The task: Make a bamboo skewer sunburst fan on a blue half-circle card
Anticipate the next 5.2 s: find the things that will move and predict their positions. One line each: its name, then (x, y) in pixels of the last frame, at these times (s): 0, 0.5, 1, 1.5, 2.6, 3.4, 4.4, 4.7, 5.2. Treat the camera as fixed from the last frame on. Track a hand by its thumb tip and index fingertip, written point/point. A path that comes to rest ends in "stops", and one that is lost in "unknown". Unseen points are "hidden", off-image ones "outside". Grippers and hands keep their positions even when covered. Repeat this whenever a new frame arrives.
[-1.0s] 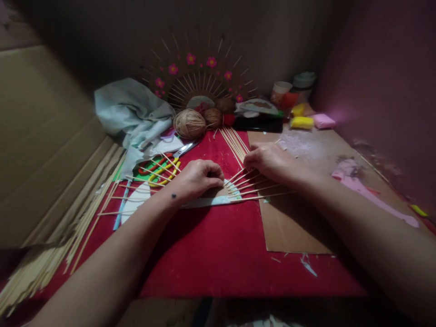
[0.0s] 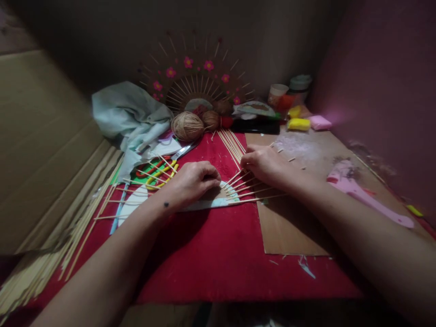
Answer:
left hand: (219, 182)/(219, 186) (220, 185)/(222, 189) (220, 184)/(220, 190) (223, 185)/(221, 193) (224, 185)/(220, 188) (222, 185)/(218, 189) (209, 182)/(218, 184) (220, 188)/(219, 197) (218, 194)/(221, 199)
right hand: (247, 164)/(245, 172) (238, 176)/(238, 185) (235, 183)/(236, 191) (233, 183)/(236, 192) (235, 186)/(234, 191) (239, 186)/(233, 194) (241, 188)/(231, 194) (239, 186)/(235, 193) (236, 186)/(235, 192)

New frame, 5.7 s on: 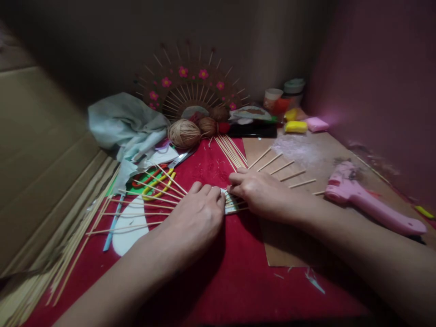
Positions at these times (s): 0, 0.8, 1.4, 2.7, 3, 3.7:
bamboo skewer: hidden hidden hidden hidden (220, 150) (230, 135)
left hand: (218, 208)/(221, 208) (219, 206)/(219, 211) (203, 178)/(205, 182) (178, 163)/(178, 164) (179, 162)/(179, 164) (176, 162)/(188, 158)
right hand: (238, 192)/(238, 201) (248, 182)/(223, 159) (252, 144)/(261, 151) unknown

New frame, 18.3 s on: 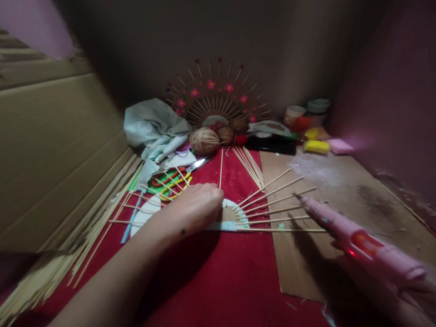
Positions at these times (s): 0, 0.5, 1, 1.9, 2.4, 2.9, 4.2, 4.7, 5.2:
pink hot glue gun: hidden hidden (362, 213) (330, 178) (324, 179) (319, 180) (276, 212) (233, 207) (230, 208)
bamboo skewer: hidden hidden hidden hidden hidden (249, 166) (188, 166) (169, 180) (165, 176)
left hand: (216, 204)/(212, 212) (219, 176)/(225, 176) (215, 172)/(220, 166) (249, 175)/(251, 179) (253, 176)/(253, 182) (244, 169)/(247, 171) (207, 179)/(202, 189) (187, 187)/(186, 196) (181, 187)/(183, 196)

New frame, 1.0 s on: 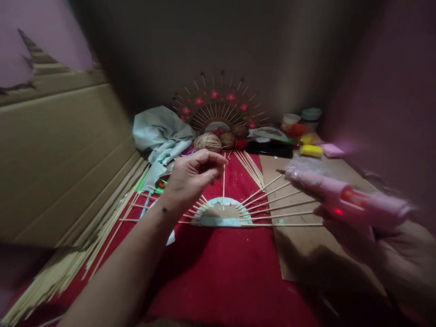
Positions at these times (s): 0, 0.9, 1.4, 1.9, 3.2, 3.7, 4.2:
pink hot glue gun: (344, 198) (321, 175) (316, 176) (312, 177) (276, 203) (239, 201) (235, 204)
bamboo skewer: hidden hidden hidden (250, 168) (196, 167) (178, 180) (173, 177)
left hand: (222, 170)/(227, 166) (251, 176)/(252, 179) (254, 177)/(254, 182) (246, 170)/(248, 173) (213, 178)/(209, 188) (194, 186)/(193, 195) (188, 187)/(190, 195)
right hand: (324, 213)/(305, 177) (307, 189)/(298, 158) unknown

